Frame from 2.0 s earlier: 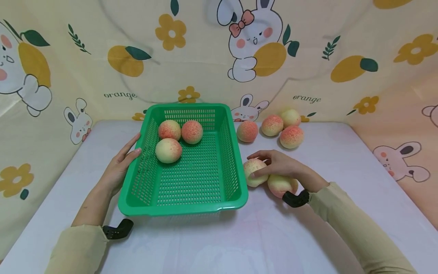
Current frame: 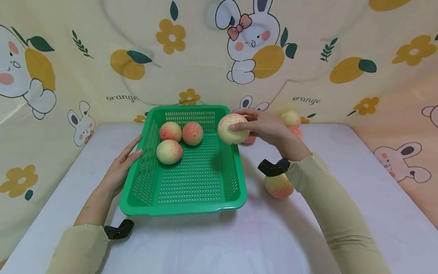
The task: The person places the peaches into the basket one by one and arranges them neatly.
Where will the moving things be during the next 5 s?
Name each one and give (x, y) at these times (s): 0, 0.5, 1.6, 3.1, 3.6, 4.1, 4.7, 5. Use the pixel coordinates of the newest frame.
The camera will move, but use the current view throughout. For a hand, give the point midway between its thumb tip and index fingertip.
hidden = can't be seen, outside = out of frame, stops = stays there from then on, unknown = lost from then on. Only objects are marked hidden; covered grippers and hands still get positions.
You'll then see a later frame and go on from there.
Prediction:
pale yellow speckled peach: (233, 129) (212, 120) (194, 135) (195, 151) stops
right hand: (234, 121) (214, 112) (196, 128) (197, 141) (200, 137) (209, 139) (232, 136) (242, 138)

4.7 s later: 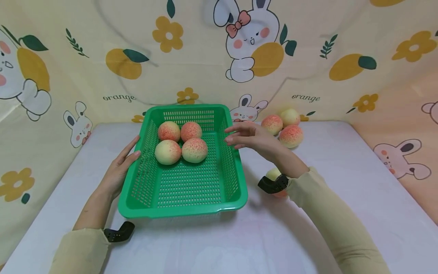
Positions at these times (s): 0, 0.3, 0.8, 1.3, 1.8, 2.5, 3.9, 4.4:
yellow and pink peach: (278, 183) (278, 183) (278, 183) (278, 183) (278, 183) (279, 183) (264, 172) (256, 157)
right hand: (232, 136) (242, 138) (252, 147) (265, 154) (270, 163) (274, 178) (263, 169) (256, 154)

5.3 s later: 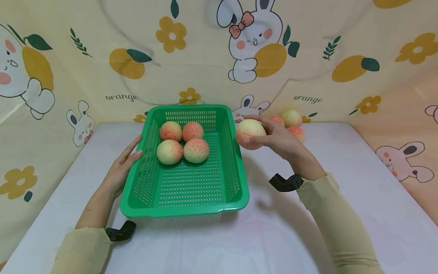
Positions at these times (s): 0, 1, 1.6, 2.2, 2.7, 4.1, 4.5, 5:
yellow and pink peach: (250, 134) (222, 117) (208, 122) (208, 126) (208, 132) (211, 142) stops
right hand: (248, 129) (221, 109) (206, 115) (207, 120) (207, 125) (217, 126) (230, 120) (244, 116)

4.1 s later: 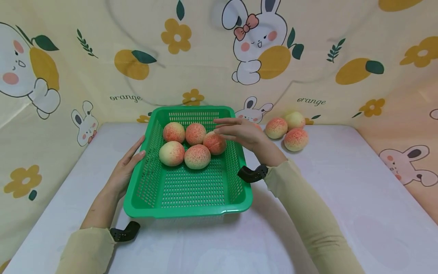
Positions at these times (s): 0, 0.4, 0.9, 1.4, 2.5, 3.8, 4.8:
pink blushed peach: (249, 135) (249, 135) (249, 135) (249, 135) (250, 133) (253, 138) (247, 124)
right hand: (220, 127) (233, 121) (248, 117) (258, 114) (255, 126) (258, 131) (251, 118)

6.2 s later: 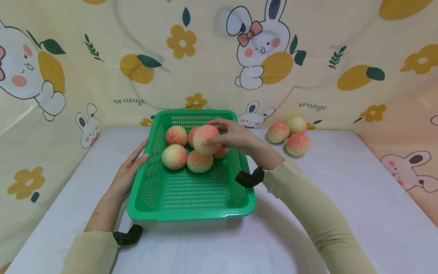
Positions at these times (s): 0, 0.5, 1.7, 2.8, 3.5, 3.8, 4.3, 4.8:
pink blushed peach: (207, 140) (194, 148) (172, 173) (172, 181) stops
right hand: (209, 134) (193, 144) (173, 170) (181, 168) (212, 151) (224, 145) (245, 141) (259, 139)

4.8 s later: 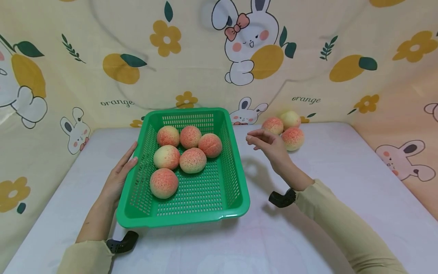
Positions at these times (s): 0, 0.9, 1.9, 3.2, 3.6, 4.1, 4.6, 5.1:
red speckled peach: (293, 139) (293, 139) (290, 137) (279, 145) (269, 148) (256, 149) (252, 141) (245, 130)
right hand: (252, 136) (273, 135) (293, 129) (282, 139) (272, 142) (259, 143) (256, 136) (249, 124)

